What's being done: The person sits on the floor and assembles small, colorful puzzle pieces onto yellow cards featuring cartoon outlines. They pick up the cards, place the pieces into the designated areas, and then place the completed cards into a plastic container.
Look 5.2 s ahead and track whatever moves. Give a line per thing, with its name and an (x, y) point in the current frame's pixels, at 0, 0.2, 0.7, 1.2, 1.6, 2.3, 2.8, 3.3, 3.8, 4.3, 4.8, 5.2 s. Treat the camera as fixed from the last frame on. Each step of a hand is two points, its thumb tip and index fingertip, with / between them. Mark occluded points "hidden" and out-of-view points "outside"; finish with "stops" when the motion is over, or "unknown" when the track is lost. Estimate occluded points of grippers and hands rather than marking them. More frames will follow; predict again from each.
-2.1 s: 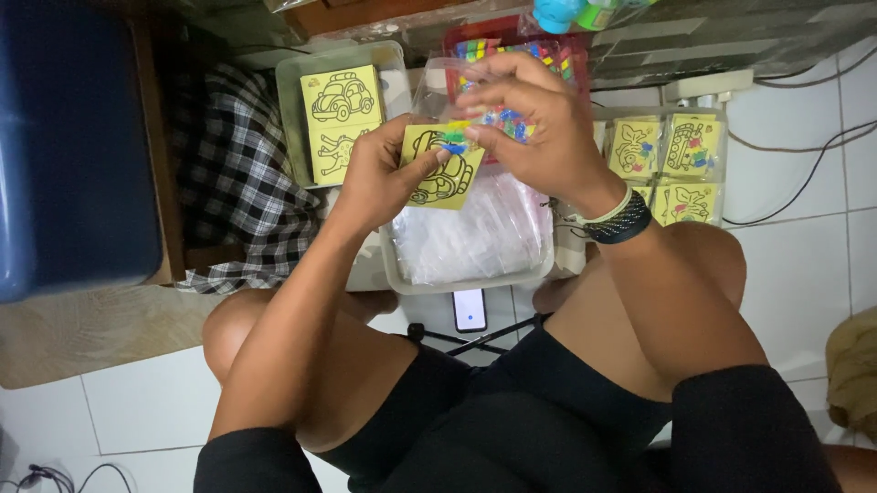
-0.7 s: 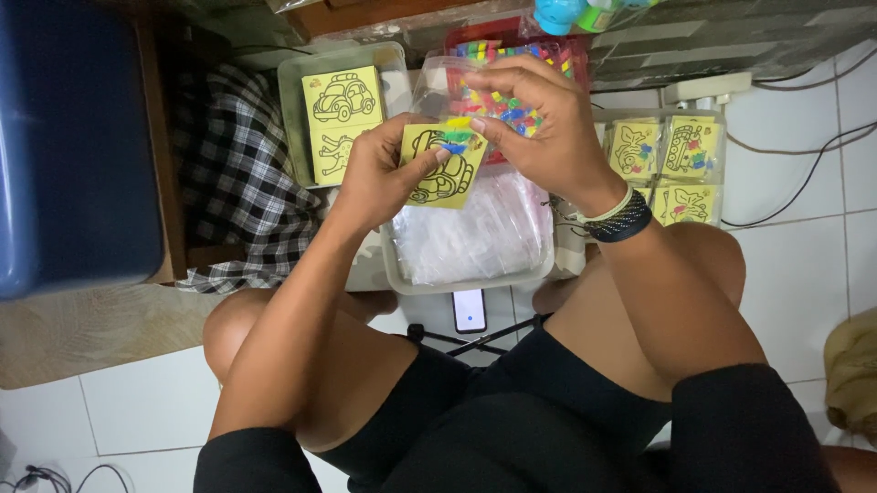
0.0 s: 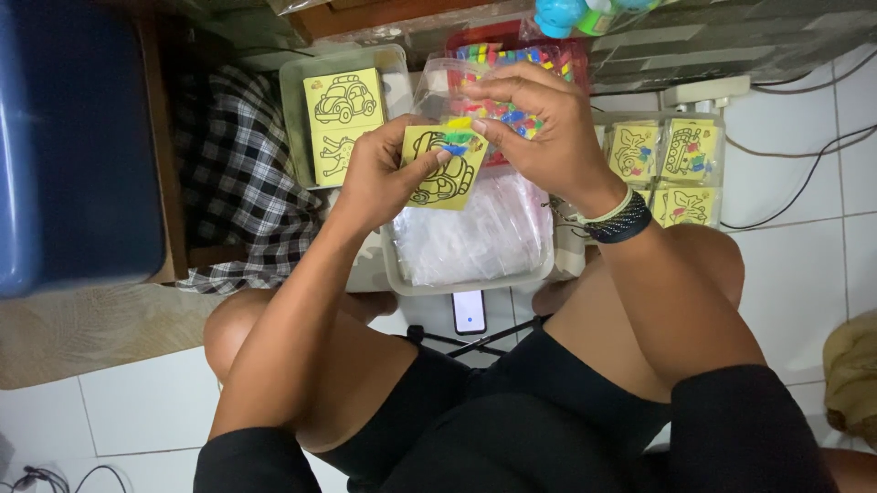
strip of small colorful pieces: (458, 136) (458, 135) (456, 135) (459, 136) (459, 135) (458, 135) (462, 137) (462, 138) (460, 142) (457, 145) (462, 175) (459, 173)
left hand: (445, 157)/(443, 141) (443, 157)/(441, 140) (442, 155)/(440, 135) (443, 156)/(443, 138) (443, 155)/(442, 135) (444, 156)/(443, 136) (445, 157)/(444, 136) (443, 157)/(443, 136) (444, 158)/(444, 139) (442, 156)/(442, 136) (442, 156)/(443, 135) (434, 142)/(440, 137)
right hand: (481, 128)/(467, 91) (482, 129)/(468, 92) (485, 125)/(470, 79) (482, 120)/(468, 102) (484, 121)/(470, 93) (481, 116)/(468, 91) (482, 112)/(483, 107) (482, 112)/(483, 107) (478, 116)/(480, 117) (478, 119)/(475, 107) (481, 115)/(483, 114) (482, 115)/(484, 65)

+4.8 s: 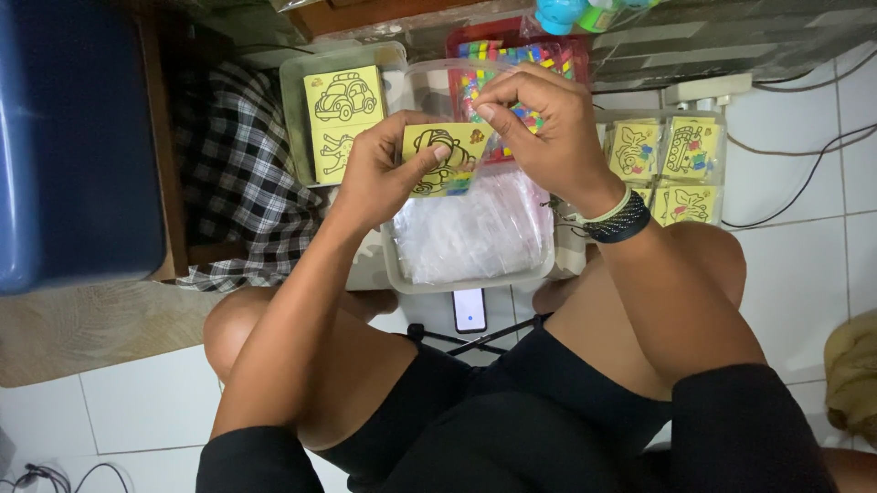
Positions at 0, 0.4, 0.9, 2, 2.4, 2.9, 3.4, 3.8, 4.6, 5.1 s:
yellow card with vehicle outline: (443, 159) (439, 156) (439, 155) (449, 148) (445, 152) (445, 152) (438, 143) stops
strip of small colorful pieces: (462, 173) (459, 171) (464, 168) (468, 172) (467, 177) (468, 175) (464, 166) (465, 165) (462, 157) (461, 154)
left hand: (442, 153)/(443, 133) (435, 140)/(440, 135) (430, 136)/(435, 130) (425, 154)/(446, 148) (431, 145)/(444, 115) (430, 141)/(438, 109) (420, 131)/(423, 100) (420, 132)/(422, 102) (415, 129)/(417, 116) (415, 124)/(413, 120)
right hand: (481, 112)/(484, 111) (482, 112)/(485, 62) (478, 122)/(474, 118) (490, 100)/(490, 117) (486, 103)/(486, 117) (487, 103)/(483, 97) (477, 118)/(470, 71) (476, 117)/(466, 93) (476, 118)/(469, 101) (474, 120)/(482, 117)

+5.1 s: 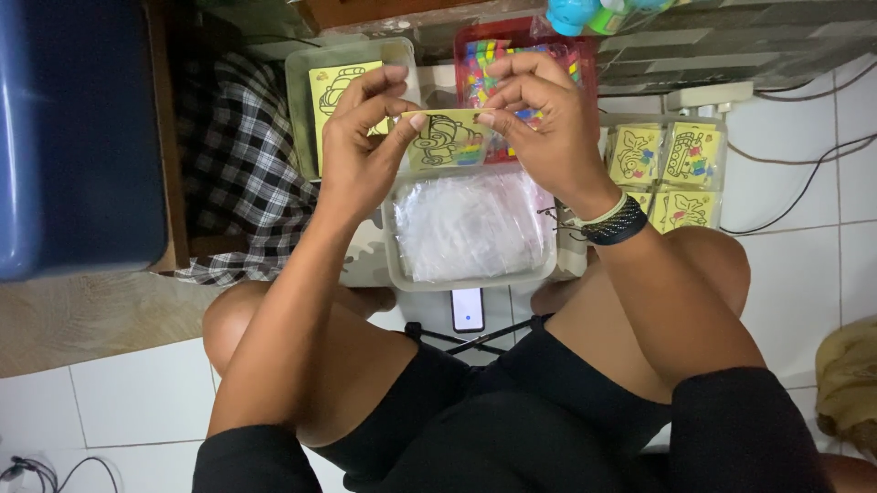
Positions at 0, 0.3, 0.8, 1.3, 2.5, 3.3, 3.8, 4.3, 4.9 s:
yellow card with vehicle outline: (448, 140) (449, 141) (456, 150) (451, 134) (447, 131) (622, 122) (798, 126) (790, 140) (789, 170)
clear plastic sleeve: (448, 137) (449, 141) (456, 150) (451, 134) (447, 131) (622, 122) (798, 126) (790, 140) (789, 170)
strip of small colorful pieces: (469, 152) (471, 158) (483, 174) (481, 158) (481, 158) (648, 151) (819, 157) (809, 161) (800, 185)
left hand: (424, 120)/(421, 116) (417, 116)/(418, 121) (417, 120)/(416, 118) (410, 119)/(407, 111) (402, 110)/(395, 113) (451, 200)/(454, 190) (449, 240)/(442, 204) (446, 243)/(439, 204) (443, 245)/(444, 213)
right hand: (483, 118)/(491, 115) (487, 115)/(494, 117) (494, 106)/(498, 106) (489, 120)/(493, 96) (488, 120)/(492, 111) (673, 115)/(682, 116) (874, 121)/outside (874, 148)/(867, 158) (842, 166)/(840, 177)

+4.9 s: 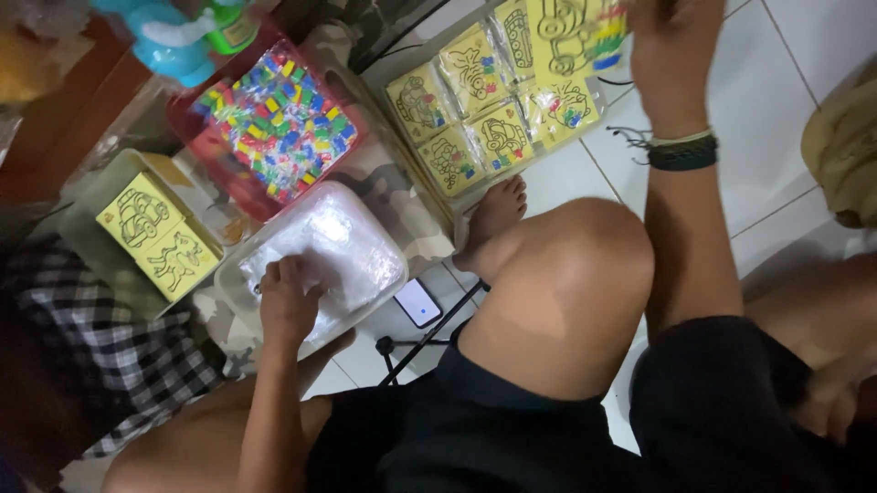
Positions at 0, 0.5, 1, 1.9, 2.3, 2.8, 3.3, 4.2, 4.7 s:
yellow card with vehicle outline: (575, 34) (539, 19) (529, 17) (495, 46) stops
clear plastic sleeve: (575, 34) (539, 19) (529, 17) (495, 46) stops
strip of small colorful pieces: (607, 38) hidden hidden (510, 60) stops
yellow card with beetle car outline: (140, 215) (140, 215) (140, 215) (140, 215) (140, 215) (140, 215) (140, 215) (139, 205) (89, 216)
left hand: (319, 293)/(302, 264) (321, 288)/(300, 261) (325, 298)/(309, 270) (179, 325)/(150, 278) (175, 340)/(152, 295) (152, 320)/(123, 281) (174, 218)/(146, 185) (166, 219)/(162, 192) (95, 227)/(80, 221)
right hand: outside/(641, 5) (551, 41)/(550, 6) (526, 66)/(523, 46) (298, 185)/(291, 170) (284, 148)/(268, 129) (301, 135)/(259, 118) (293, 174)/(258, 144) (318, 179)/(288, 142) (226, 181)/(218, 160)

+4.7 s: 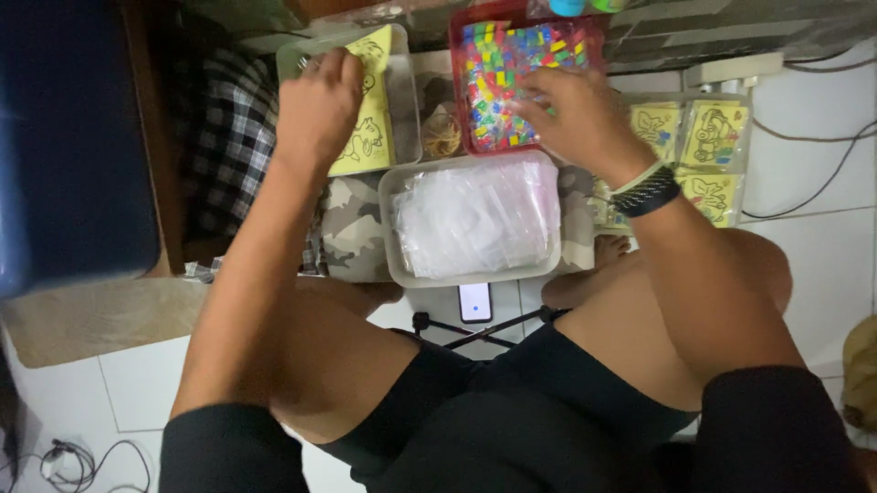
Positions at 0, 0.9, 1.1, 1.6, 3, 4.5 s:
yellow card with beetle car outline: (360, 64) (417, 110) (413, 131) (395, 124) (528, 66) (422, 163)
clear plastic sleeve: hidden hidden hidden hidden (461, 201) (413, 96)
left hand: (350, 76)/(346, 63) (386, 132)/(379, 112) (380, 151)/(383, 126) (366, 145)/(358, 122) (450, 208)/(445, 190) (410, 88)/(407, 67)
right hand: (520, 107)/(522, 87) (502, 69)/(496, 66) (536, 87)/(521, 58) (528, 106)/(514, 68) (555, 69)/(534, 30) (437, 137)/(450, 147)

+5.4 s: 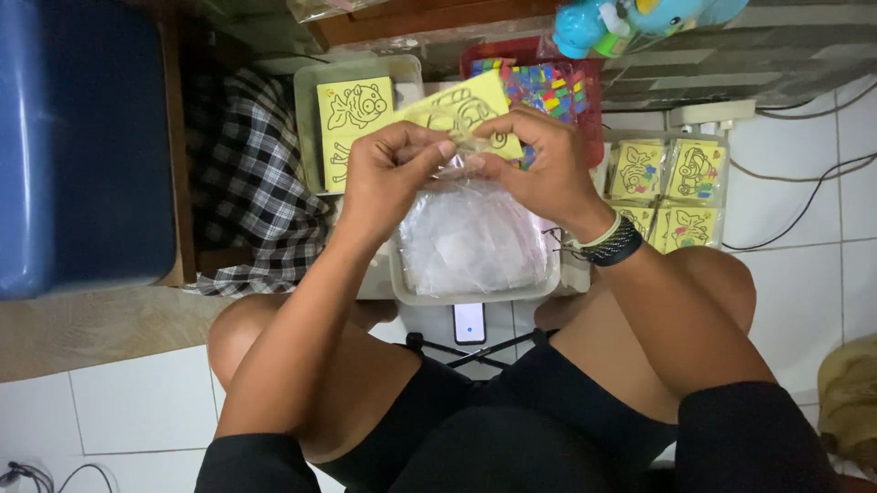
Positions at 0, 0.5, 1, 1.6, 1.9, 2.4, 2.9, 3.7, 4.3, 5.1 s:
yellow card with beetle car outline: (459, 119) (473, 123) (473, 164) (462, 154) (474, 147) (477, 147) (557, 61) (509, 112) (476, 157) (457, 172)
clear plastic sleeve: (456, 162) (450, 158) (437, 144) (456, 167) (458, 151) (457, 157) (448, 144) (449, 160) (466, 168) (462, 159)
left hand: (447, 150)/(444, 143) (448, 155)/(453, 143) (416, 129)/(429, 112) (482, 174)/(460, 105) (462, 172)/(453, 122) (463, 181)/(469, 154) (439, 164)/(440, 159) (451, 170)/(457, 160) (455, 177)/(459, 173) (458, 177)/(459, 154)
right hand: (468, 160)/(474, 137) (486, 138)/(486, 133) (506, 133)/(485, 154) (485, 159)/(478, 171) (486, 151)/(489, 154) (485, 147)/(487, 149) (588, 71)/(608, 48) (544, 109)/(540, 74) (508, 138)/(487, 112) (486, 147)/(487, 138)

